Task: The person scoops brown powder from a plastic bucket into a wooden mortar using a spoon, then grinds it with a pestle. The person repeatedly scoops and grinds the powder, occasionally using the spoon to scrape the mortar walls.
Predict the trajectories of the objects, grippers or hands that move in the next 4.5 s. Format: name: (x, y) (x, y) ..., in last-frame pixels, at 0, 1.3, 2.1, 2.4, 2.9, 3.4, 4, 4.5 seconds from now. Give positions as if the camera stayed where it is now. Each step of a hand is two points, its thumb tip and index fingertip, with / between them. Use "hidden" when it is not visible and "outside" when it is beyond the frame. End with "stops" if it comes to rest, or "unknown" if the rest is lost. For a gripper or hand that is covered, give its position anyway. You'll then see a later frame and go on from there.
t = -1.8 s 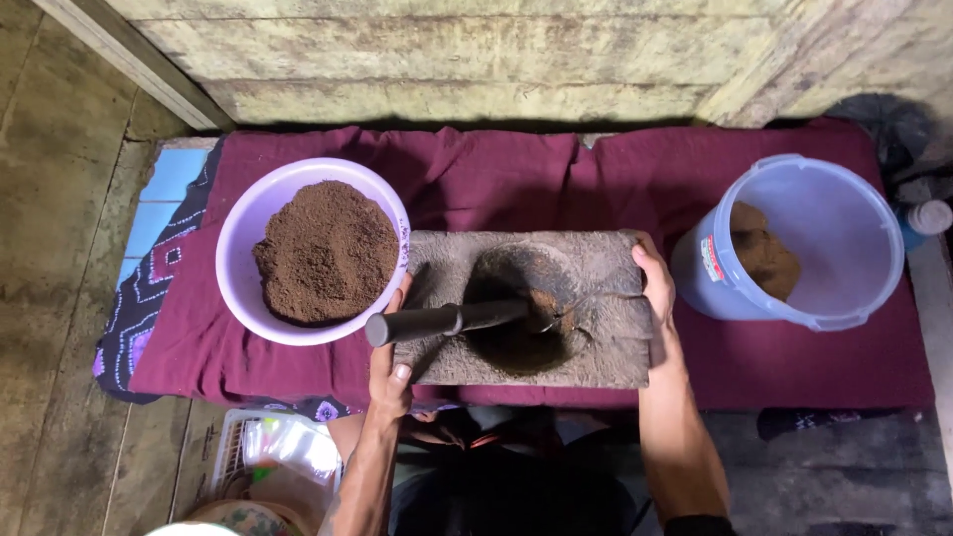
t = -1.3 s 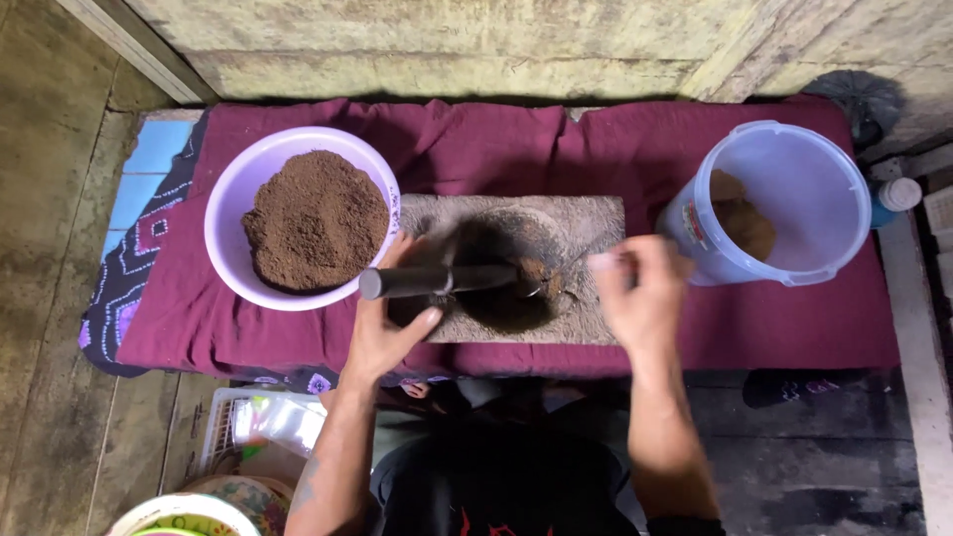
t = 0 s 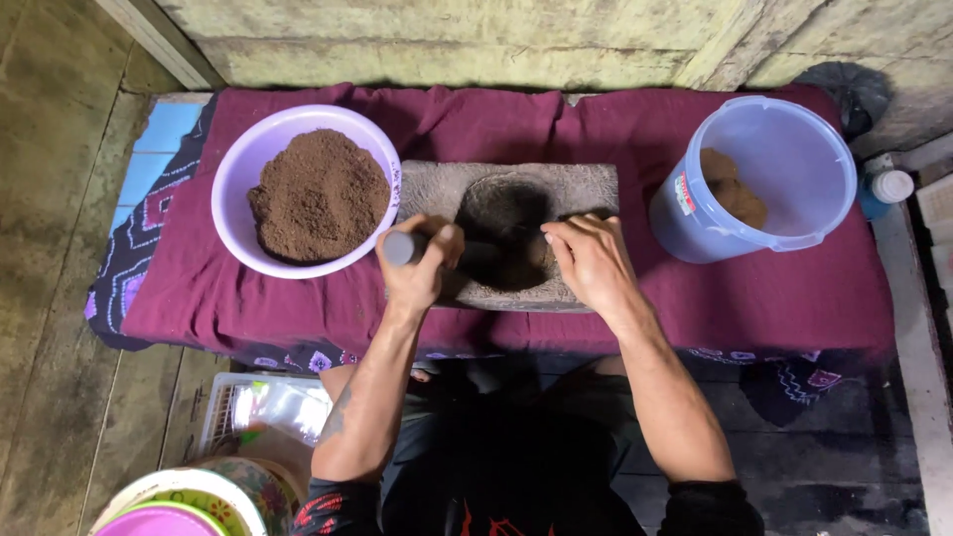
dark wooden pestle: (442, 252) (441, 248) (425, 244) (394, 249) (448, 232) (423, 248) (427, 242) (467, 220)
metal spoon: (542, 243) (528, 249) (538, 231) (522, 257) (544, 277) (533, 238) (536, 234) (552, 261)
left hand: (453, 228)/(445, 258) (445, 222)/(442, 251) (420, 214)/(420, 245) (373, 224)/(372, 260) (454, 196)/(453, 217) (426, 218)/(426, 244) (418, 215)/(417, 247) (479, 188)/(479, 208)
right hand: (554, 236)/(541, 236) (547, 265)/(526, 259) (552, 237)/(549, 238) (546, 260)/(529, 260) (563, 294)/(549, 292) (554, 249)/(535, 245) (559, 235)/(555, 237) (592, 266)/(586, 263)

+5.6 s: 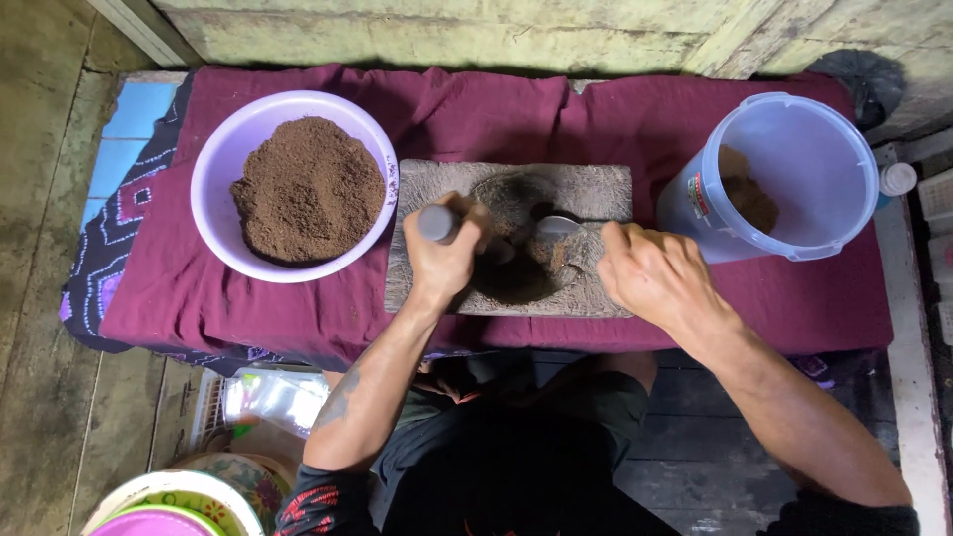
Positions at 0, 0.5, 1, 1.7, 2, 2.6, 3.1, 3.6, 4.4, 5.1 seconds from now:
dark wooden pestle: (466, 238) (392, 271) (462, 226) (438, 267) (463, 235) (407, 257) (460, 241) (442, 276) (416, 283) (465, 241)
metal spoon: (575, 226) (528, 254) (565, 279) (558, 225) (578, 224) (537, 259) (553, 266) (545, 226) (525, 248) (549, 281)
left hand: (484, 211)/(483, 236) (373, 257)/(374, 298) (475, 193)/(476, 222) (449, 247)/(443, 274) (476, 200)/(477, 229) (383, 260)/(384, 288) (478, 221)/(476, 249) (465, 267)/(448, 287) (413, 273)/(405, 307) (482, 217)/(476, 249)
right hand: (618, 251)/(624, 253) (560, 255)/(551, 257) (599, 298)/(600, 294) (587, 246)/(583, 240) (607, 253)/(615, 252) (568, 260)/(561, 259) (585, 272)/(582, 272) (579, 234)/(575, 229) (553, 264)/(541, 242) (583, 295)/(574, 292)

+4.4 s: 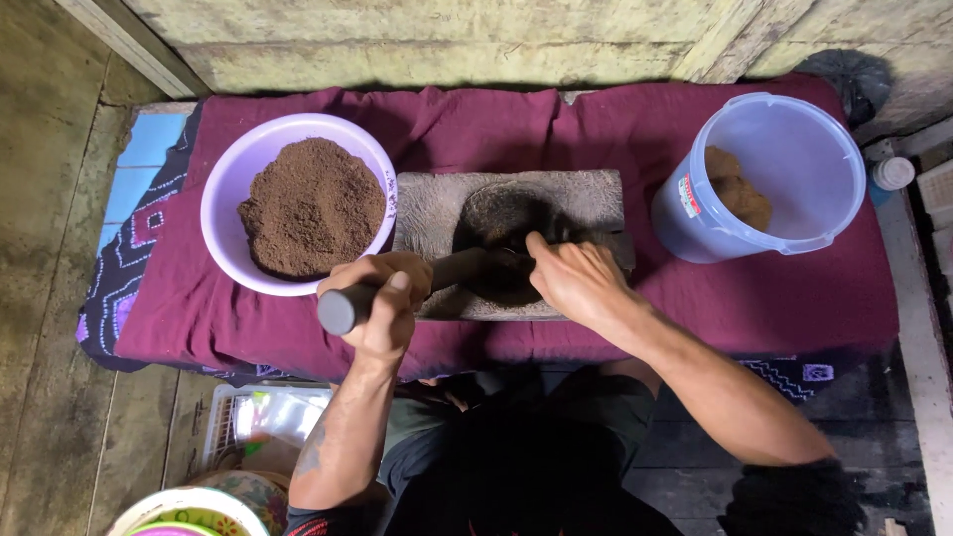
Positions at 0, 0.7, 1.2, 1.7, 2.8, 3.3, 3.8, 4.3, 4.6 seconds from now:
dark wooden pestle: (412, 283) (461, 244) (424, 278) (440, 268) (441, 268) (421, 270) (439, 267) (425, 282) (446, 264)
metal spoon: (521, 253) (546, 284) (534, 241) (545, 278) (543, 219) (546, 272) (545, 279) (534, 240) (550, 216)
left hand: (410, 274)/(403, 306) (476, 222)/(471, 252) (414, 274)/(414, 302) (429, 246)/(427, 276) (441, 246)/(437, 279) (422, 261)/(423, 287) (424, 243)/(426, 274) (423, 272)/(426, 301) (451, 238)/(453, 267)
right hand: (549, 267)/(537, 246) (579, 296)/(570, 294) (559, 255)/(557, 252) (574, 284)/(579, 286) (566, 230)/(567, 234) (585, 282)/(580, 284) (586, 284)/(568, 286) (565, 247)/(562, 243) (581, 238)/(586, 235)

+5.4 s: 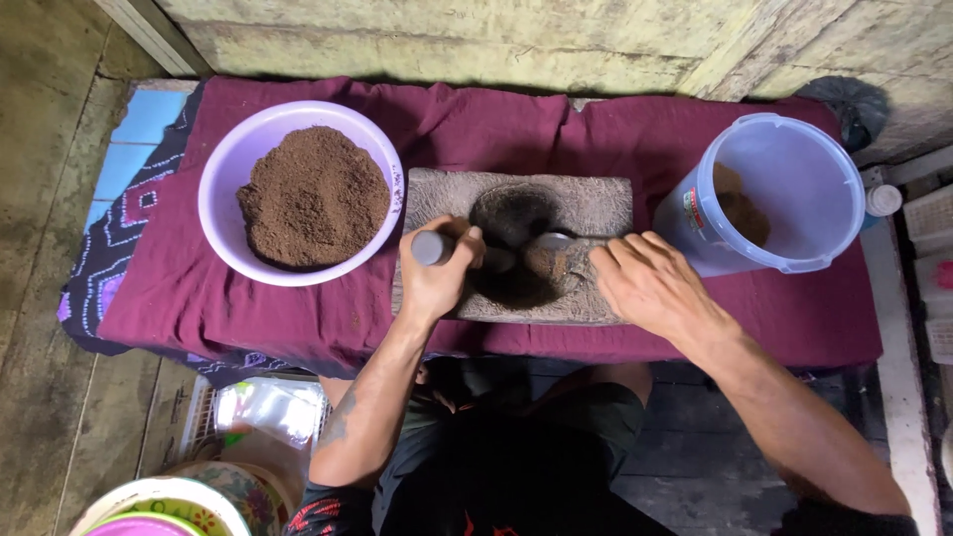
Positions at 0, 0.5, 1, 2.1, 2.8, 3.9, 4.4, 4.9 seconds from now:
dark wooden pestle: (465, 255) (429, 274) (472, 265) (478, 260) (439, 265) (470, 268) (420, 280) (453, 259)
metal spoon: (572, 241) (542, 260) (558, 271) (561, 229) (563, 275) (560, 226) (536, 262) (566, 277)
left hand: (478, 234)/(476, 255) (415, 262)/(420, 294) (490, 251)/(486, 273) (497, 243)/(494, 263) (440, 247)/(437, 270) (483, 249)/(479, 275) (398, 276)/(399, 307) (449, 231)/(446, 260)
right hand: (601, 263)/(603, 262) (558, 270)/(562, 267) (611, 281)/(593, 280) (588, 249)/(598, 256) (610, 290)/(599, 287) (590, 252)/(598, 255) (560, 279)/(565, 272) (610, 299)/(615, 299)

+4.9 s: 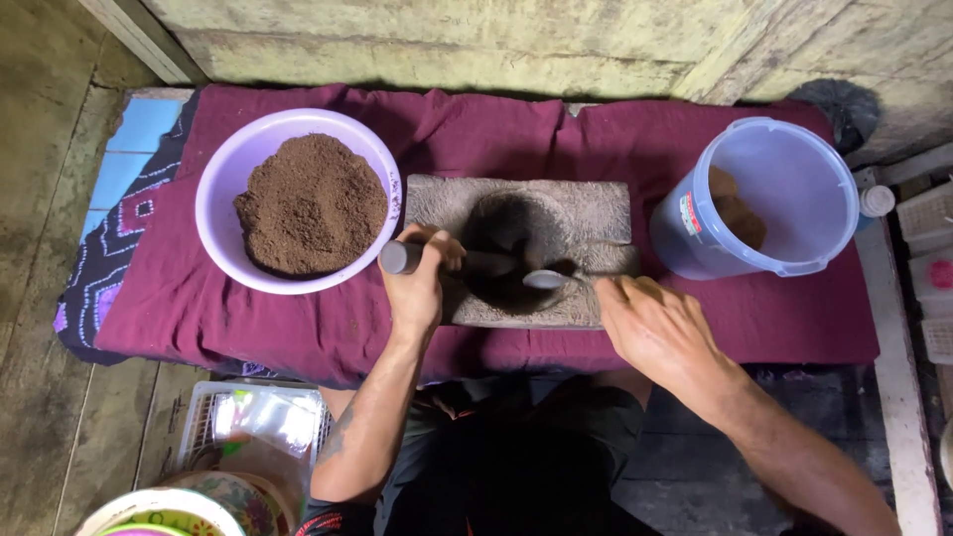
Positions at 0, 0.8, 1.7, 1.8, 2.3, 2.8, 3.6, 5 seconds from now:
dark wooden pestle: (451, 261) (419, 288) (418, 291) (418, 291) (454, 255) (409, 289) (432, 283) (459, 264)
metal spoon: (563, 278) (540, 242) (533, 271) (538, 261) (554, 292) (528, 247) (532, 262) (564, 265)
left hand: (447, 233)/(445, 262) (404, 278)/(405, 313) (390, 289)/(390, 318) (394, 288)/(396, 319) (447, 225)/(448, 249) (385, 281)/(384, 315) (416, 277)/(418, 312) (465, 239)/(465, 265)
right hand: (606, 300)/(611, 300) (574, 258)/(568, 255) (558, 286)/(567, 288) (569, 286)/(575, 283) (584, 304)/(584, 306) (564, 264)/(557, 260) (556, 269)/(549, 272) (598, 288)/(607, 295)

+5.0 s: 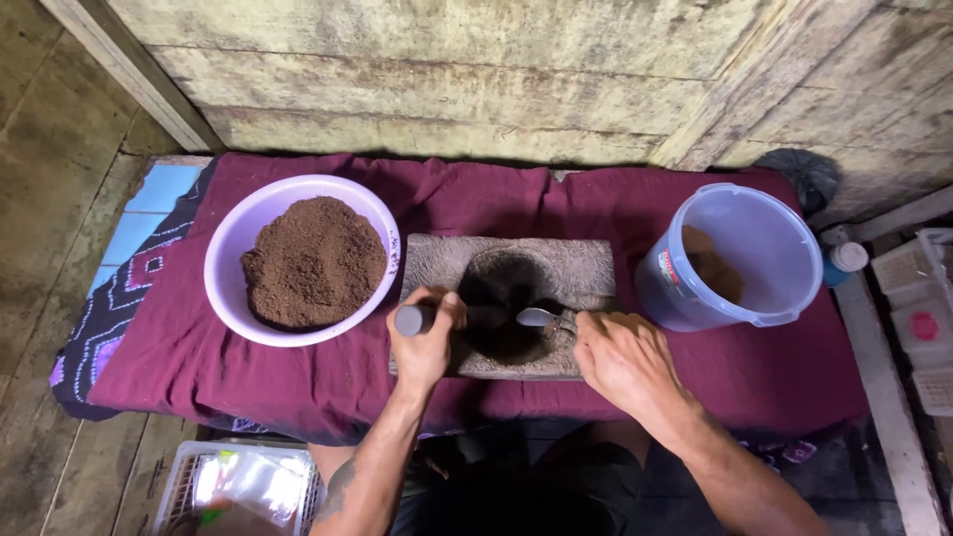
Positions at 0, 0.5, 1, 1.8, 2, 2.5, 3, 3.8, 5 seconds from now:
dark wooden pestle: (453, 319) (446, 329) (470, 341) (479, 364) (482, 367) (553, 353) (611, 365) (572, 351) (573, 355)
metal spoon: (552, 319) (536, 330) (520, 298) hidden hidden hidden (449, 322) hidden hidden
left hand: (458, 295)/(458, 319) (458, 309)/(453, 336) (490, 328)/(486, 351) (509, 376)/(504, 319) (515, 385)/(504, 305) (468, 337)/(476, 314) (447, 331)/(413, 291) (468, 298)/(465, 296) (458, 300)/(461, 292)
right hand: (585, 340)/(594, 347) (553, 337)/(554, 338) (533, 307)/(534, 297) (497, 310)/(489, 287) (468, 386)/(485, 329) (535, 332)/(545, 352) (674, 379)/(658, 400) (580, 344)/(581, 375) (582, 351)/(590, 379)

